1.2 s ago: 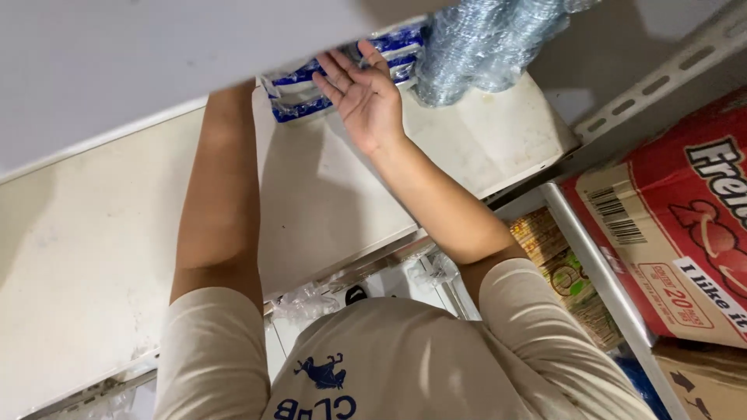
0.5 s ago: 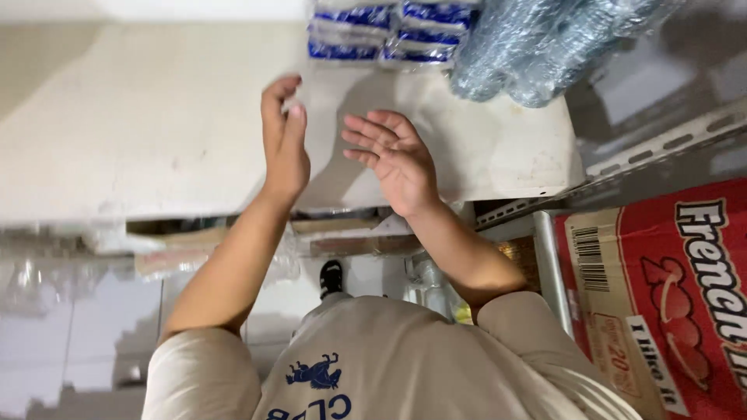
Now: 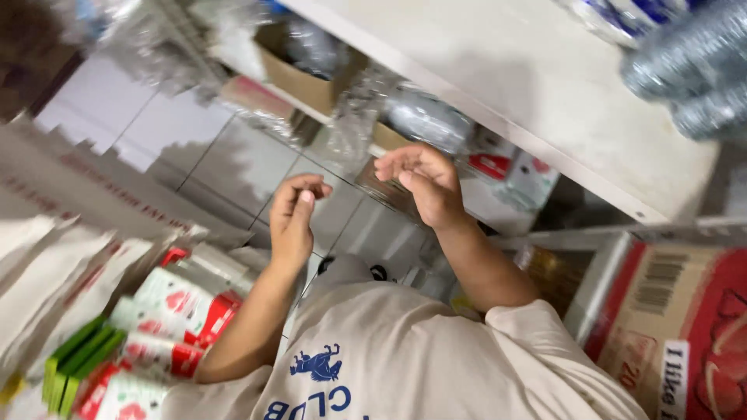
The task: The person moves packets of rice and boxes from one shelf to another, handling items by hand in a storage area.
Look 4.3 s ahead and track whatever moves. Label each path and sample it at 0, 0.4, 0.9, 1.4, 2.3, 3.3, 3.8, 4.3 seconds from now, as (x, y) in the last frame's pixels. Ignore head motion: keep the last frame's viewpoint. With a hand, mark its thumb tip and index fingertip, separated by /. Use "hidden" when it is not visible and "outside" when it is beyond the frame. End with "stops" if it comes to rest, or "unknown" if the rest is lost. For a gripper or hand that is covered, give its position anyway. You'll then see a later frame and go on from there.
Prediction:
left hand: (308, 193)/(318, 180) (213, 297)/(226, 293) outside outside outside outside outside unknown
right hand: (405, 177)/(390, 161) (292, 253)/(274, 246) (116, 403)/(99, 406) outside outside outside outside outside

